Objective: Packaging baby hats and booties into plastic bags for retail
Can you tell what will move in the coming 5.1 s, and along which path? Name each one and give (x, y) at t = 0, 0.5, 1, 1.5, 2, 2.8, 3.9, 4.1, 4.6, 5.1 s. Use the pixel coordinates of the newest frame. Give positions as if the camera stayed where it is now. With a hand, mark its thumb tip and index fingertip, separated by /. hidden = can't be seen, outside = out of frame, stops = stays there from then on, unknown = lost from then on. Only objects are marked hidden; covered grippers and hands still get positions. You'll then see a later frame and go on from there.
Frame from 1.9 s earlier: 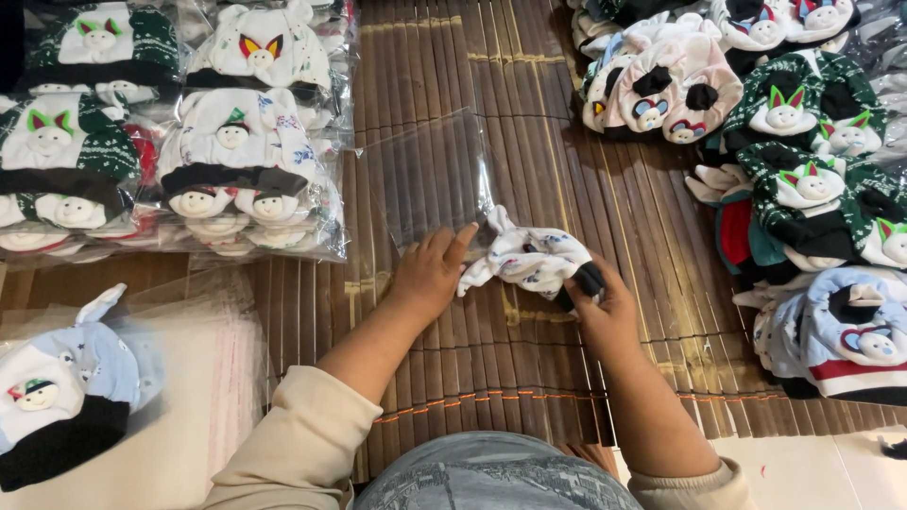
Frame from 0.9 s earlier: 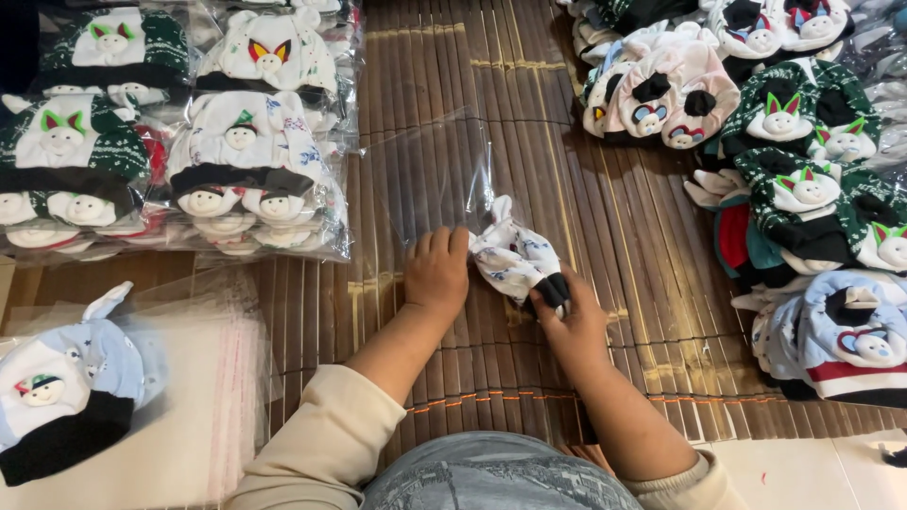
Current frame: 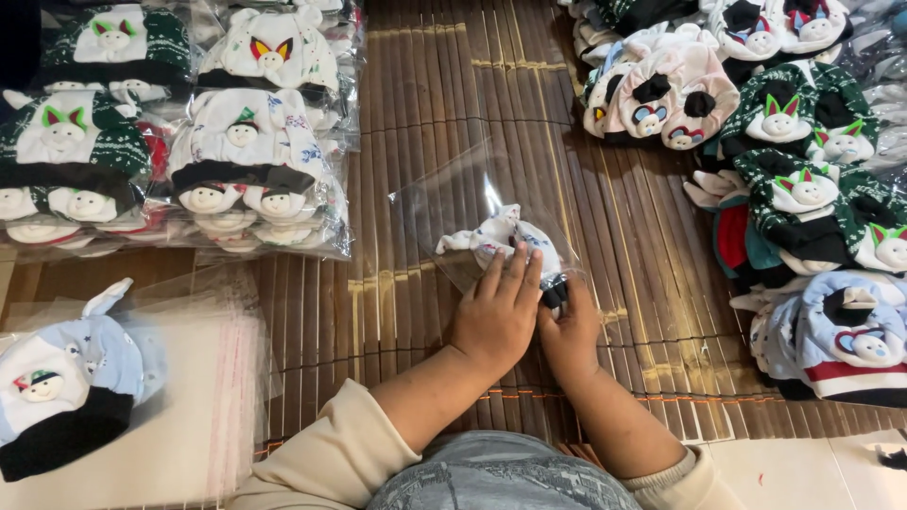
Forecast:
white patterned baby hat and booties set with black trim: (513, 249) (500, 244) (513, 245) (502, 238) (489, 228) (481, 240) (465, 217) stops
clear plastic bag: (479, 220) (486, 230) (496, 231) (490, 224) (480, 220) (476, 234) (471, 226) stops
left hand: (540, 287)/(542, 250) (549, 297)/(550, 257) (547, 305)/(556, 269) (544, 307)/(558, 274) (530, 296)/(544, 263) (518, 314)/(528, 273) (508, 311)/(525, 273) stops
right hand: (541, 304)/(557, 275) (526, 289)/(547, 252) (540, 323)/(543, 309) (504, 305)/(496, 267) (482, 290)/(462, 256) (472, 308)/(468, 266) (459, 265)/(449, 226) (455, 259)/(446, 219) (446, 282)/(444, 237) (447, 290)/(443, 245)

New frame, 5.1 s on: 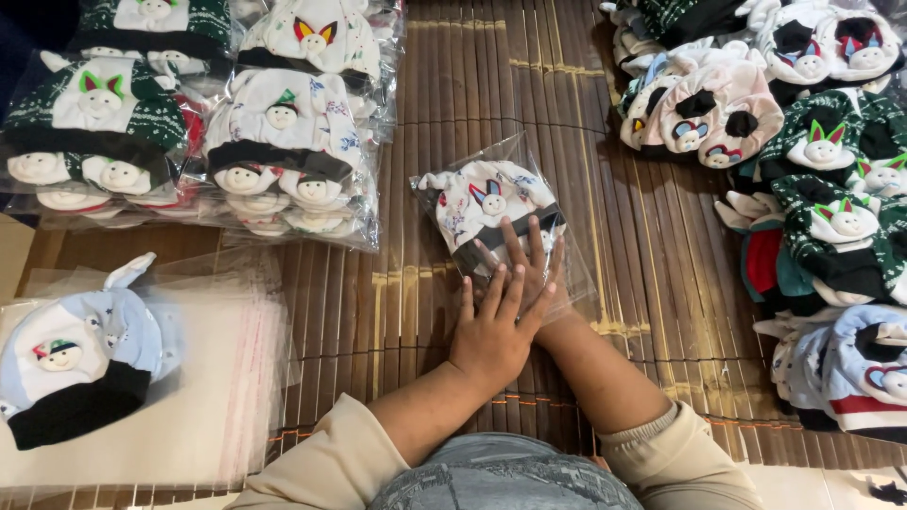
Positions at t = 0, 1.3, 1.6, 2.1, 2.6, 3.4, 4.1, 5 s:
white patterned baby hat and booties set with black trim: (492, 215) (494, 210) (493, 211) (510, 232) (510, 234) (509, 234) (509, 232) (502, 231)
clear plastic bag: (500, 227) (504, 231) (499, 230) (513, 265) (512, 269) (514, 268) (503, 263) (498, 264)
left hand: (530, 318)/(555, 283) (455, 274)/(433, 239) (447, 267)/(428, 231) (461, 250)/(454, 208) (507, 247)/(486, 202) (507, 249)/(488, 205) (504, 232)/(492, 184) (501, 232)/(490, 185)
right hand: (472, 289)/(473, 243) (595, 254)/(594, 250) (572, 248)/(575, 248) (585, 241)/(587, 243) (562, 201)/(562, 207) (573, 209)/(579, 213) (513, 219)/(512, 182) (509, 220)/(507, 183)

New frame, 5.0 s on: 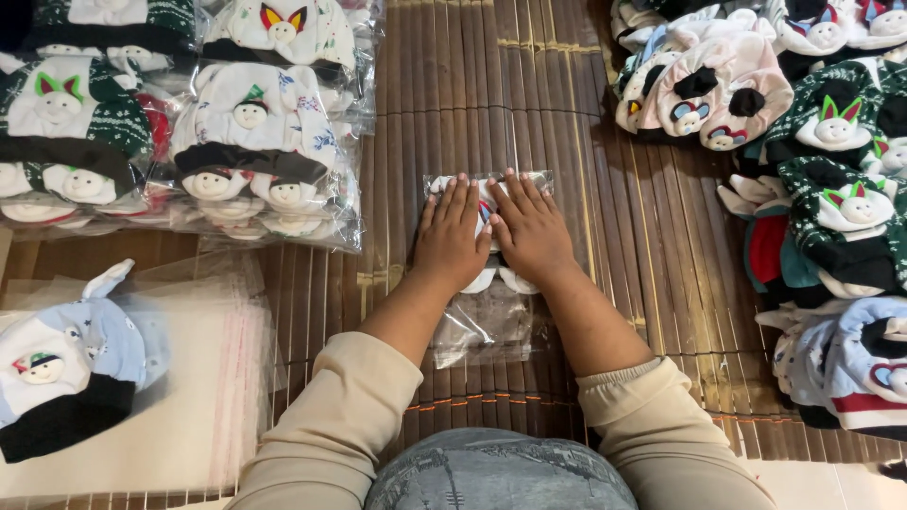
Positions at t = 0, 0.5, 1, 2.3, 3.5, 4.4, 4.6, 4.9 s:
clear plastic bag: (485, 265) (496, 269) (491, 266) (499, 265) (499, 270) (502, 234) (500, 224) (495, 245)
left hand: (487, 231)/(474, 184) (454, 228)/(449, 193) (439, 284)/(429, 295) (438, 285)/(433, 280) (434, 295)/(433, 290) (426, 269)/(426, 260) (429, 276)/(427, 270) (429, 302)/(429, 298)
right hand: (494, 220)/(492, 181) (548, 205)/(557, 187) (568, 287)/(567, 283) (559, 286)/(560, 281) (565, 301)/(564, 294) (586, 275)/(584, 262) (579, 276)/(581, 266) (567, 304)/(565, 294)

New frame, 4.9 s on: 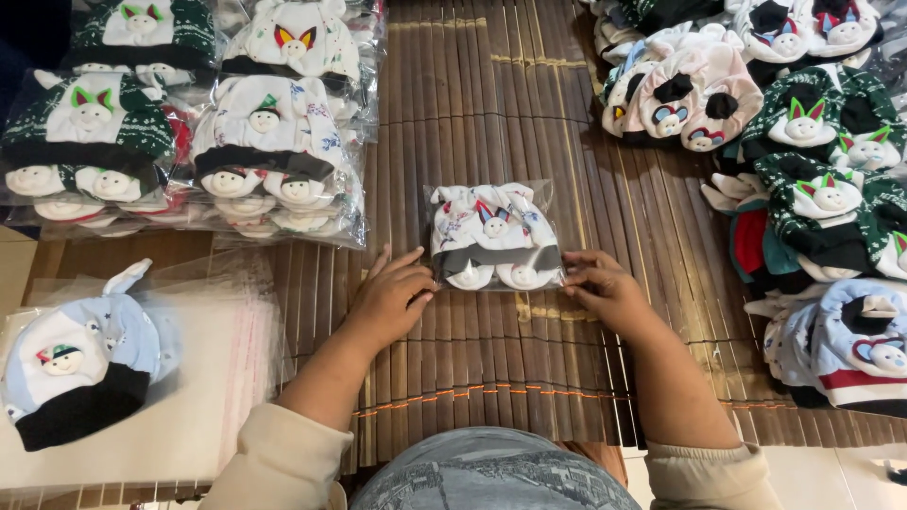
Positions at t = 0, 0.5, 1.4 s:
left hand: (432, 293)/(432, 289) (430, 274)/(426, 278) (491, 232)/(489, 191)
right hand: (566, 293)/(564, 284) (564, 283)/(565, 284) (514, 229)/(519, 197)

